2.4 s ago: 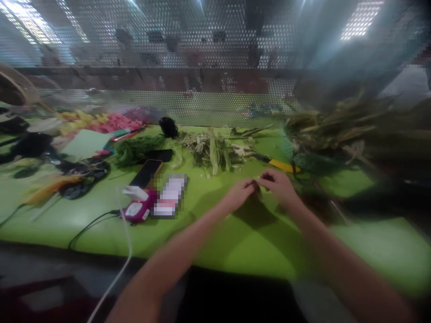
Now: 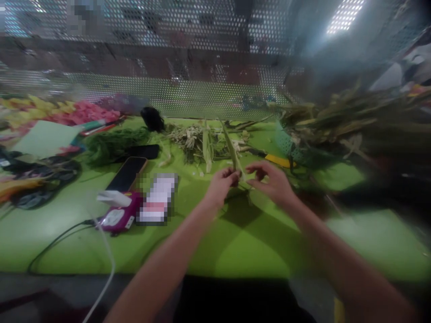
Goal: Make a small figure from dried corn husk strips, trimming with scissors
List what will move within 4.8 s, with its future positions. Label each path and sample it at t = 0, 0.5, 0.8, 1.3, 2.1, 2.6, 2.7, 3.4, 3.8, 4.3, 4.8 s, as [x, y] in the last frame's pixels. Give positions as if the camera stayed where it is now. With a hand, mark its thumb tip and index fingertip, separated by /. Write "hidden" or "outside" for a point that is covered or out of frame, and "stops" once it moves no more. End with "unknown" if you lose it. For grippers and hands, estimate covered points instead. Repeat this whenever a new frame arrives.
small corn husk figure: [236, 179] [241, 180] stops
long pale green corn husk strip: [232, 153] [236, 153] [236, 152] [236, 153] [241, 153] [238, 153] [237, 154] [239, 155] stops
left hand: [242, 173]/[240, 176] [248, 174]/[243, 179] [247, 175]/[245, 179] [247, 177]/[245, 178] [246, 176]/[248, 179] [244, 178]/[245, 179] [243, 178]/[244, 179] [246, 179]/[247, 179] [247, 177]/[250, 180] [242, 178]/[243, 179] [244, 179]/[242, 176]
right hand: [247, 180]/[245, 172] [246, 180]/[247, 181] [247, 178]/[251, 179] [248, 177]/[250, 177] [250, 176]/[250, 177] [249, 177]/[246, 177] [249, 177]/[245, 178] [249, 178]/[246, 178] [251, 176]/[251, 177] [249, 178]/[245, 177] [250, 177]/[247, 177]

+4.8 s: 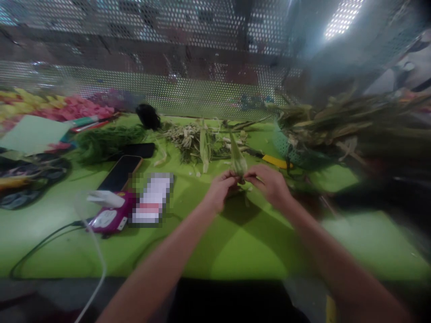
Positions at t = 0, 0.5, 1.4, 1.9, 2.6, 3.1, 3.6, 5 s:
scissors with yellow and red handles: [304, 195] [304, 195] [304, 195] [304, 195] [304, 195] [304, 195] [304, 195] [292, 201]
long pale green corn husk strip: [237, 157] [240, 155] [241, 157] [237, 157] [236, 160] [243, 161] [243, 166] [251, 159]
right hand: [247, 178]/[244, 178] [247, 176]/[247, 176] [248, 177]/[248, 177] [246, 178]/[241, 178] [245, 179]/[243, 177] [246, 176]/[249, 176] [245, 175]/[251, 177] [301, 211]/[296, 200]

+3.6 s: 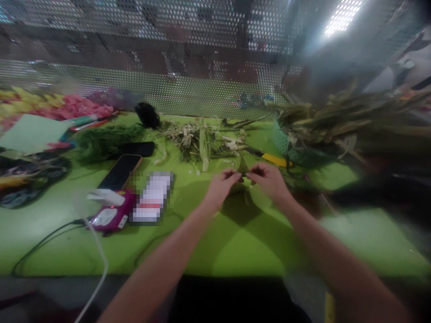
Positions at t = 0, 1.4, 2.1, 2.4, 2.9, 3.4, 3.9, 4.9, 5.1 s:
scissors with yellow and red handles: [304, 193] [291, 199] [288, 208] [278, 204] [271, 200] [273, 200] [267, 199] [274, 194] [276, 192]
long pale green corn husk strip: [242, 164] [250, 158] [252, 156] [256, 158] [255, 167] [254, 170] hidden hidden hidden
left hand: [242, 175]/[242, 177] [238, 171]/[237, 171] [240, 171]/[237, 173] [243, 174]/[240, 176] [247, 175]/[245, 178] [248, 176]/[246, 178] [248, 179]/[247, 181] [249, 184]/[247, 186] [245, 181]/[244, 182]
right hand: [245, 173]/[250, 175] [300, 209]/[296, 198] [284, 218]/[279, 200] [271, 214]/[266, 199] [265, 208]/[259, 198] [264, 207]/[262, 201] [262, 207]/[258, 198] [267, 199]/[265, 197] [271, 196]/[269, 194]

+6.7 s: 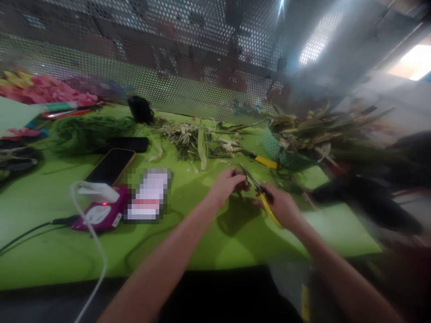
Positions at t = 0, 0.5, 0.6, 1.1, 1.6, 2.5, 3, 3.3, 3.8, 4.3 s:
scissors with yellow and red handles: [261, 194] [268, 187] [268, 189] [275, 193] [271, 193] [268, 190] [271, 184] [269, 183] [293, 185] [293, 185]
left hand: [245, 177]/[243, 178] [244, 176]/[242, 178] [244, 177]/[242, 179] [242, 175]/[241, 177] [244, 180]/[243, 181] [244, 181]/[244, 180] [245, 177]/[244, 178] [244, 173]/[242, 174] [245, 174]/[244, 173] [241, 192]/[240, 189]
right hand: [257, 199]/[258, 194] [261, 192]/[261, 188] [263, 193]/[266, 187] [274, 201]/[262, 197] [266, 203]/[263, 189] [267, 196]/[266, 184] [272, 187]/[270, 180] [264, 178]/[258, 175] [246, 176]/[247, 179] [255, 172]/[256, 174]

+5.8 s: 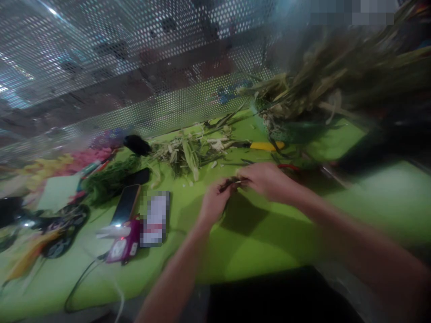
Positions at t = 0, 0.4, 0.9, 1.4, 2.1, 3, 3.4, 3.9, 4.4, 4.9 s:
scissors with yellow and red handles: [286, 170] [286, 170] [286, 170] [286, 170] [286, 170] [286, 170] [286, 170] [271, 173] [239, 192] [225, 198]
small corn husk figure: [232, 183] [231, 184] [232, 183] [231, 184] [233, 184] [225, 181] [228, 180] [211, 175] [206, 175] [207, 181]
left hand: [239, 185]/[241, 183] [234, 184]/[233, 183] [237, 184]/[236, 184] [236, 183]/[233, 182] [232, 181]/[229, 180] [225, 177]/[222, 177] [227, 177]/[224, 175] [206, 170]/[206, 169] [201, 170]/[201, 170] [201, 171]/[202, 173]
right hand: [242, 182]/[244, 185] [239, 183]/[242, 186] [236, 177]/[237, 179] [236, 177]/[238, 180] [237, 180]/[237, 182] [231, 184]/[233, 183] [236, 177]/[237, 178] [286, 183]/[277, 168] [239, 201]/[239, 181] [227, 206]/[228, 187]

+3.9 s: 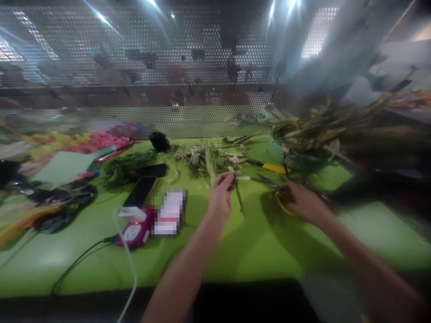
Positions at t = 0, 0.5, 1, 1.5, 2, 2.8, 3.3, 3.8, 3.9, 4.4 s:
scissors with yellow and red handles: [281, 191] [264, 196] [255, 199] [256, 199] [271, 201] [273, 207] [276, 208] stops
small corn husk figure: [236, 180] [234, 179] [237, 183] [238, 184] [241, 185] [245, 188] [241, 186] [237, 181] [238, 182] [250, 192]
right hand: [290, 203]/[283, 189] [258, 207]/[257, 191] [250, 207]/[248, 194] [250, 204]/[251, 198] [268, 202]/[267, 197] [278, 212]/[272, 202] [297, 204]/[290, 201] [299, 182]/[293, 181] [308, 186]/[300, 182] [309, 191]/[303, 181]

